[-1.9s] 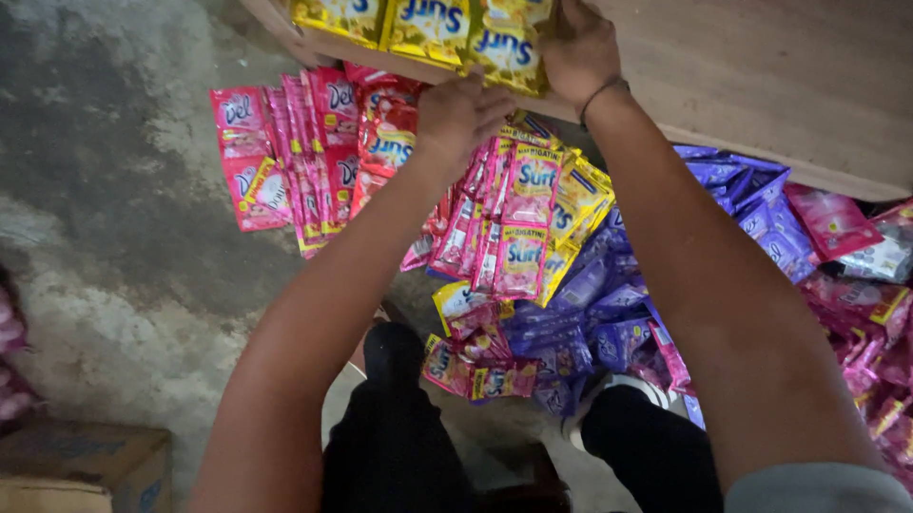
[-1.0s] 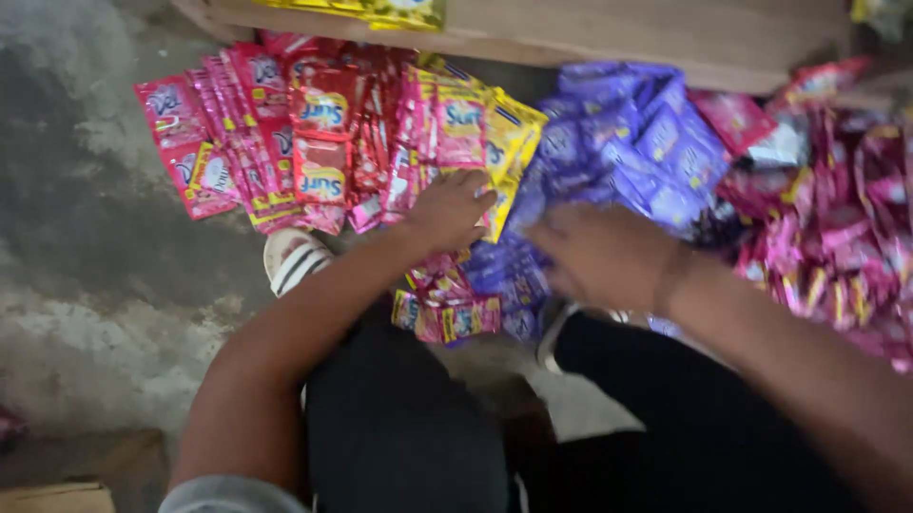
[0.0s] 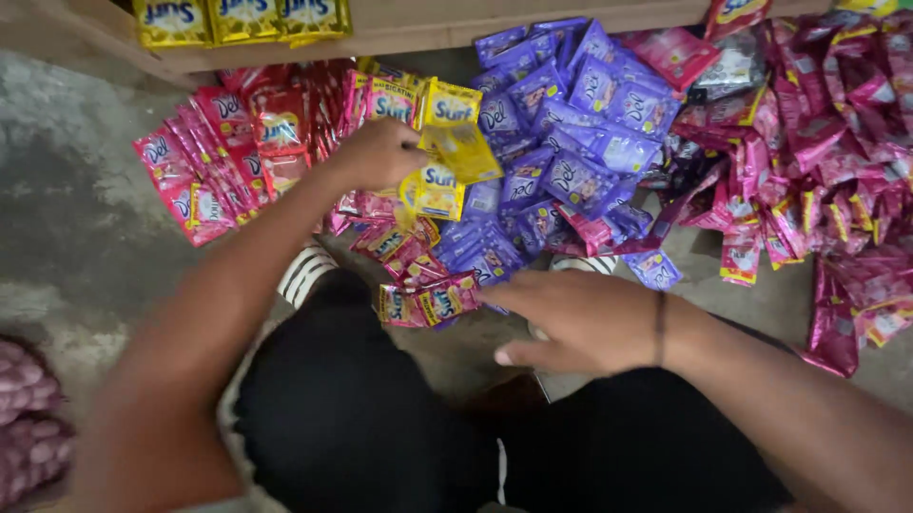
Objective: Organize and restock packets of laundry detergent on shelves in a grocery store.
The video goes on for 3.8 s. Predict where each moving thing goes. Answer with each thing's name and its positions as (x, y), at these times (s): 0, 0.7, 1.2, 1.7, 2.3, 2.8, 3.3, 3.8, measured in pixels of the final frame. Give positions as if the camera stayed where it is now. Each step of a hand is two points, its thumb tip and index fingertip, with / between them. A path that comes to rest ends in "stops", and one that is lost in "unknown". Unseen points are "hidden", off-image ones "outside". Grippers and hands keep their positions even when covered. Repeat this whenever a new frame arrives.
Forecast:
yellow Surf sachet strip: (449, 164) (434, 238) (444, 144) (426, 146) (405, 144) (406, 135) (398, 160) (410, 169)
left hand: (422, 160)/(401, 164) (436, 268)/(429, 254) (487, 250)/(472, 214) (407, 182)/(386, 150) (387, 119)/(358, 113) (375, 98)/(360, 91) (376, 109)/(403, 120) (400, 145)/(393, 81)
right hand: (507, 358)/(480, 293) (453, 262)/(440, 222) (492, 139)/(471, 125) (486, 147)/(472, 136) (476, 161)/(476, 137) (468, 150)/(459, 156) (459, 165)/(440, 146) (476, 134)/(457, 100)

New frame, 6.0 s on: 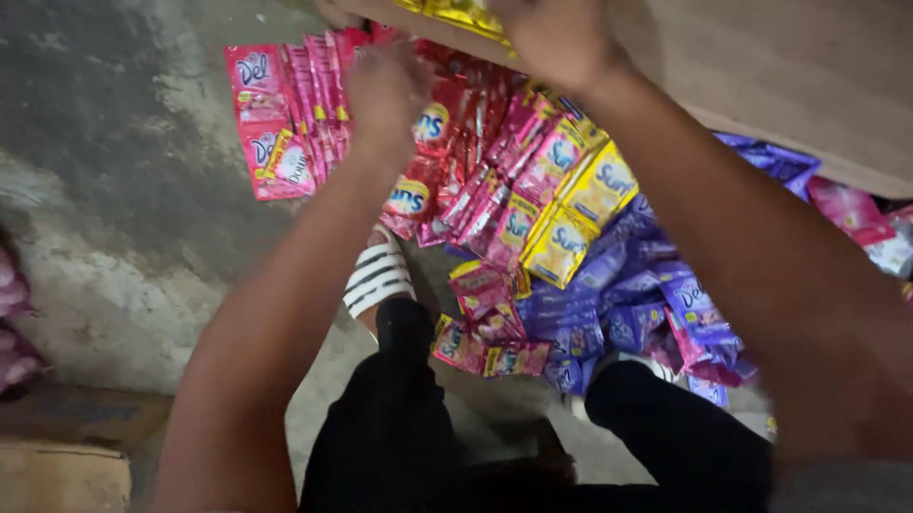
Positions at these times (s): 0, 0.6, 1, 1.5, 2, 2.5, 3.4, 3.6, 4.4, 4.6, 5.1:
yellow Surf sachet strip: (582, 214) (602, 204) (641, 257) (776, 313) (748, 318) (750, 375) (743, 256) (744, 245) (806, 277) (819, 260) (835, 253)
left hand: (411, 61)/(420, 53) (552, 258)/(566, 241) (621, 205)/(630, 194) (777, 257)/(731, 245) (742, 245)/(729, 191) (696, 352)/(701, 304) (737, 177)/(744, 162) (742, 197)/(764, 152) (773, 229)/(745, 226) (755, 228)/(729, 152) (789, 232)/(775, 217)
right hand: (512, 23)/(518, 22) (740, 491)/(726, 402) (704, 418)/(688, 351) (705, 299)/(715, 262) (785, 277)/(767, 274) (774, 277)/(756, 270) (752, 281)/(730, 248) (771, 261)/(749, 229) (841, 249)/(819, 222) (822, 253)/(805, 228) (760, 266)/(785, 206)

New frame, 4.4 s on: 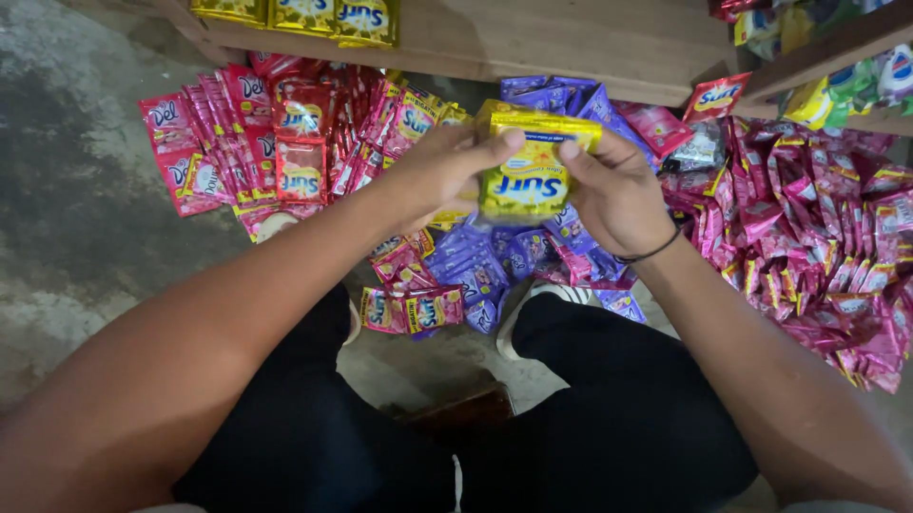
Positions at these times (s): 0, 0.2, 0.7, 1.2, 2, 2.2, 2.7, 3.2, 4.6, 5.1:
yellow Surf sachet strip: (531, 164) (529, 150) (519, 142) (569, 124) (458, 229) (444, 218) (472, 174) (504, 134) (323, 21) (270, 24)
left hand: (510, 139)/(522, 152) (508, 144)/(481, 95) (511, 135)/(501, 127) (467, 110)/(464, 188) (421, 39)/(436, 49) (430, 40)/(444, 28) (451, 38)/(499, 48) (498, 82)/(534, 57) (363, 89)/(372, 81) (270, 45)/(262, 48)
right hand: (569, 147)/(552, 131) (560, 153)/(545, 138) (534, 177)/(542, 130) (625, 123)/(617, 119) (524, 319)/(495, 318) (540, 304)/(504, 306) (586, 192)/(578, 187) (605, 146)/(599, 131) (407, 45)/(406, 9) (354, 7)/(359, 21)

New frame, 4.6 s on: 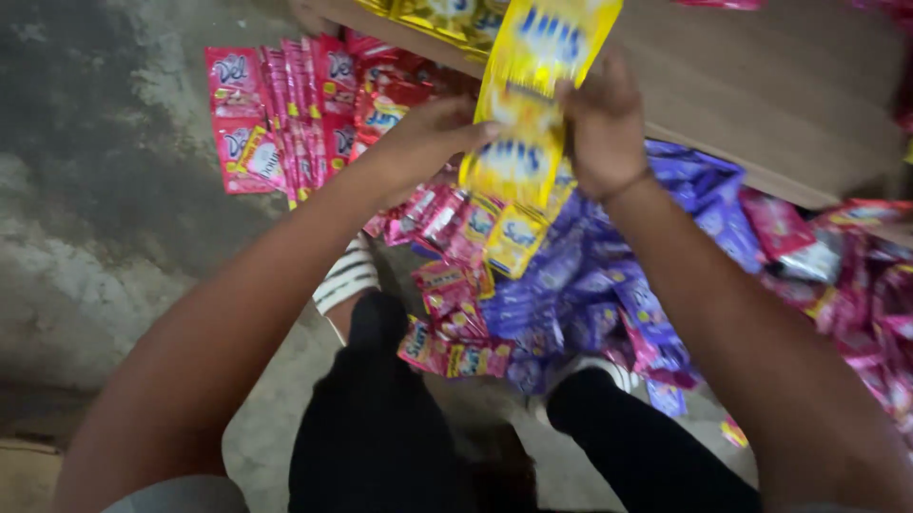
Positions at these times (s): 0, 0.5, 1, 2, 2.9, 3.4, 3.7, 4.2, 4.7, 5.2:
yellow Surf sachet strip: (531, 93) (421, 34) (434, 46) outside stops
yellow Surf sachet strip: (525, 231) (525, 231) (525, 231) (535, 205) (706, 317) (652, 269) (641, 272) (635, 248) (659, 211) (751, 211)
left hand: (498, 130)/(502, 116) (394, 41)/(382, 38) (393, 48)/(386, 51) (527, 220)/(542, 217) (732, 387)/(754, 369) (673, 443)/(693, 386) (690, 259)/(675, 194) (650, 216)/(619, 199) (693, 215)/(670, 197) (570, 159)/(551, 163)
right hand: (554, 90)/(565, 49) (482, 9)/(481, 25) unknown

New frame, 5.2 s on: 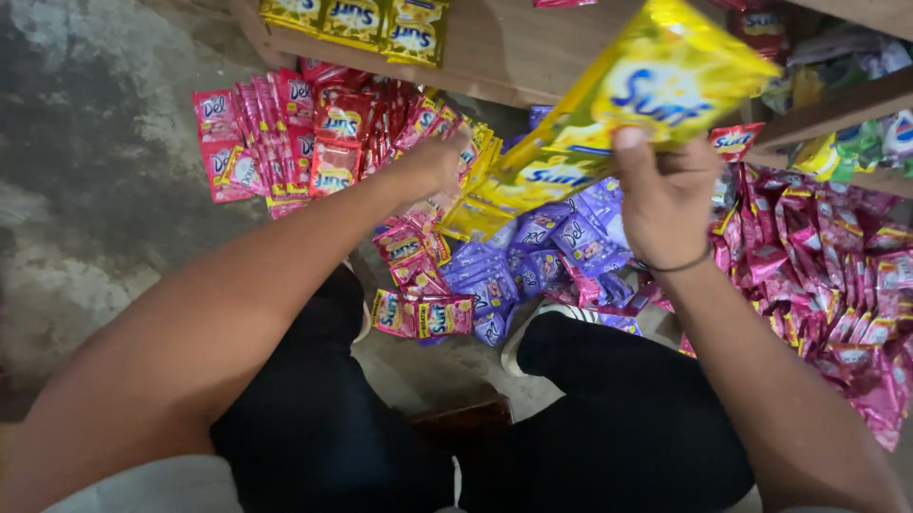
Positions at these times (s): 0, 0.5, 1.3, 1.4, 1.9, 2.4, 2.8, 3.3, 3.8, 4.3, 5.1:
yellow Surf sachet strip: (599, 135) (504, 259) (537, 139) (557, 133) (567, 145) (555, 135) (542, 135) (537, 168) (511, 93) (405, 52) (400, 39)
left hand: (467, 128)/(462, 142) (484, 127)/(470, 110) (496, 56)/(523, 50) (511, 65)/(544, 56) (572, 113)/(592, 97) (538, 86)/(563, 86) (524, 71)/(551, 70) (529, 108)/(542, 120) (498, 150)/(487, 141) (402, 104)/(401, 104) (391, 78)/(385, 82)
right hand: (619, 139)/(611, 134) (566, 313)/(542, 295) (550, 207)/(542, 196) (562, 184)/(552, 174) (575, 155)/(563, 148) (560, 157)/(577, 129) (551, 165)/(557, 117) (550, 158)/(550, 131) (521, 81)/(517, 69) (420, 43)/(413, 33) (418, 78)/(427, 65)

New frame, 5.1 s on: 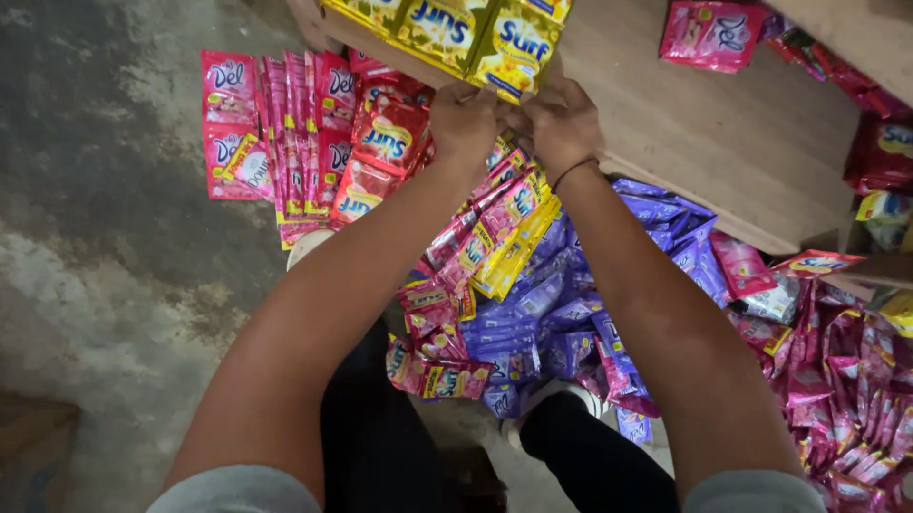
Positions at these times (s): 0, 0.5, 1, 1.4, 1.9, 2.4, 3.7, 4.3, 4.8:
yellow Surf sachet strip: (522, 40) (530, 70) (530, 70) (530, 70) (530, 70) hidden hidden hidden hidden
yellow Surf sachet strip: (516, 249) (516, 249) (517, 235) (530, 238) (715, 347) outside outside outside outside
bunch of pink Surf sachets: (485, 214) (485, 214) (478, 173) (475, 178) (573, 193) stops
left hand: (494, 85)/(483, 84) (510, 204)/(505, 201) (464, 231)/(478, 209) (440, 232)/(451, 203) (617, 354)/(625, 304) (910, 345)/outside outside (758, 267)/(672, 242) (703, 230)/(692, 229)
right hand: (527, 97)/(541, 81) (525, 208)/(523, 205) (496, 245)/(503, 252) (524, 258)/(536, 263) (741, 334)/(742, 326) outside outside outside outside

